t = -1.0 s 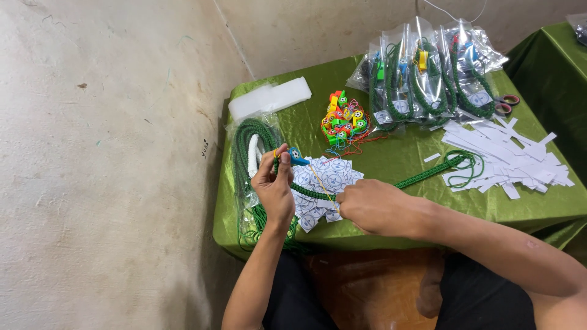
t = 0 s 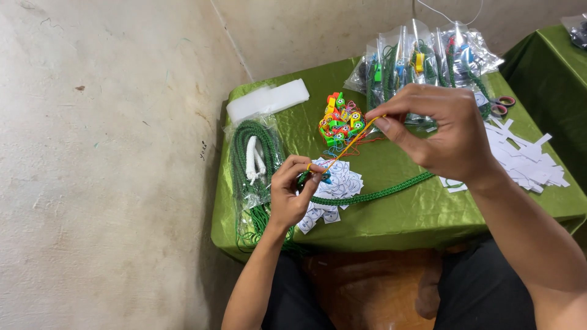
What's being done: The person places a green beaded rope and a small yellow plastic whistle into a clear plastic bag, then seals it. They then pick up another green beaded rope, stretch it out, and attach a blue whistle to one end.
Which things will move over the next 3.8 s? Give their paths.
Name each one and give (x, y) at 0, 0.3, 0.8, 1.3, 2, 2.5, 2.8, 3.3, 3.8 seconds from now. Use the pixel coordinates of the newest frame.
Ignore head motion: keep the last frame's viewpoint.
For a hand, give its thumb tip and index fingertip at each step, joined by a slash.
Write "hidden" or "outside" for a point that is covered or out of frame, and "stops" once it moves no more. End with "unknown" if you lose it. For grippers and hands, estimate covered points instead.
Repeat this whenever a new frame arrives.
green braided rope: (385, 192) (386, 193) (382, 193) (389, 193) (382, 196) (372, 201) (378, 200) stops
blue whistle with yellow string: (326, 178) (332, 187) (330, 186) (333, 191) (334, 200) (334, 195) (338, 193) (328, 180) (333, 184)
left hand: (319, 172)/(324, 171) (330, 179)/(327, 181) (328, 175)/(328, 174) (329, 177)/(335, 180) (336, 188)/(336, 192) (328, 177)/(331, 177) (328, 176)/(331, 174) (324, 172)/(326, 166) (323, 173)/(326, 167)
right hand: (376, 120)/(370, 116) (382, 95)/(374, 93) (387, 95)/(383, 94) (353, 141)/(344, 140) (333, 181)/(330, 184) (332, 174)/(328, 177) (334, 176)/(333, 178) (329, 172)/(335, 172) (326, 171)/(327, 170)

